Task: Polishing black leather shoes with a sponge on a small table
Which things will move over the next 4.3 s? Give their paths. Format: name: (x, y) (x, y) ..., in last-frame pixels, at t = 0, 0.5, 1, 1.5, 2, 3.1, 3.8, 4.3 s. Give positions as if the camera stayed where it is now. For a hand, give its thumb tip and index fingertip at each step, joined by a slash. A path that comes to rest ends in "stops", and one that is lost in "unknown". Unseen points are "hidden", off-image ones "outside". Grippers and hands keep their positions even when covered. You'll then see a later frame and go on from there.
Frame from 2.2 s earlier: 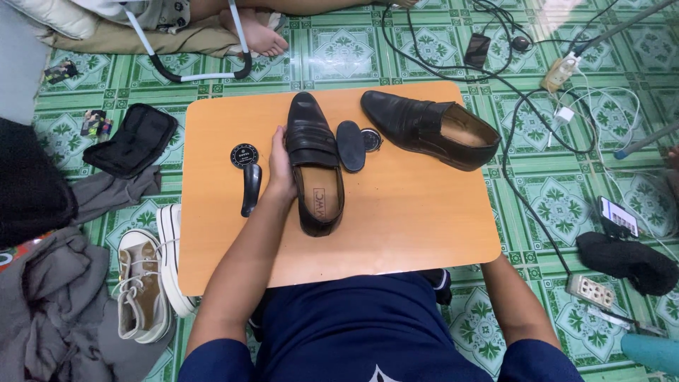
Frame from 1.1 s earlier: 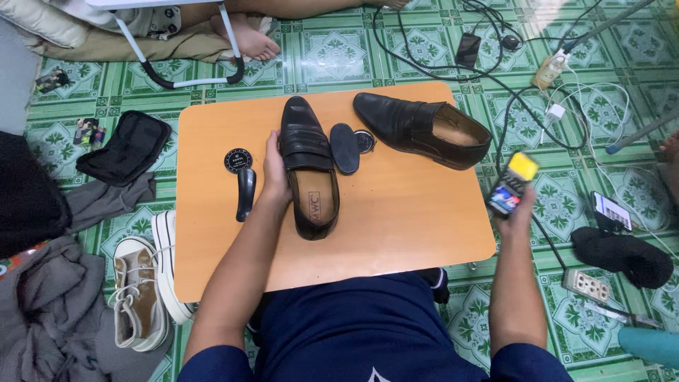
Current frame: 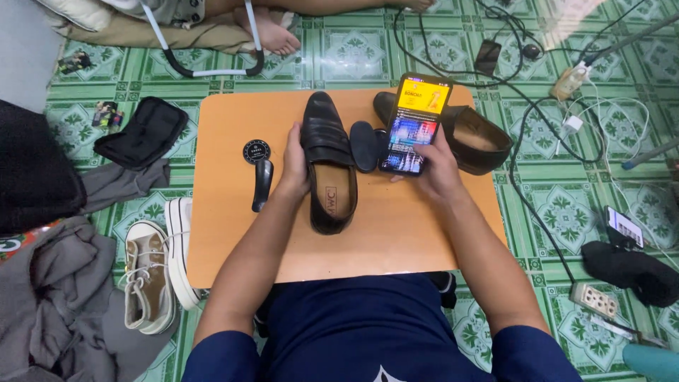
right hand: (416, 143)/(423, 122) (413, 146)/(419, 127) (413, 148)/(418, 125) (416, 144)/(421, 123) (421, 141)/(426, 120) stops

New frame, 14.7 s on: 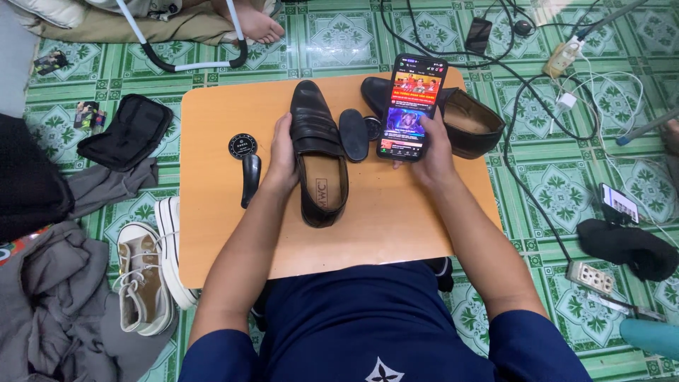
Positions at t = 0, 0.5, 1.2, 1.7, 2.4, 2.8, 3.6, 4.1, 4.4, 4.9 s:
right hand: (424, 113)/(420, 101) (433, 112)/(425, 98) (415, 123)/(421, 104) (425, 117)/(423, 103) (424, 114)/(424, 102) (418, 120)/(422, 104) (425, 113)/(425, 97) (416, 124)/(420, 106) (420, 120)/(424, 107) (419, 118)/(424, 101)

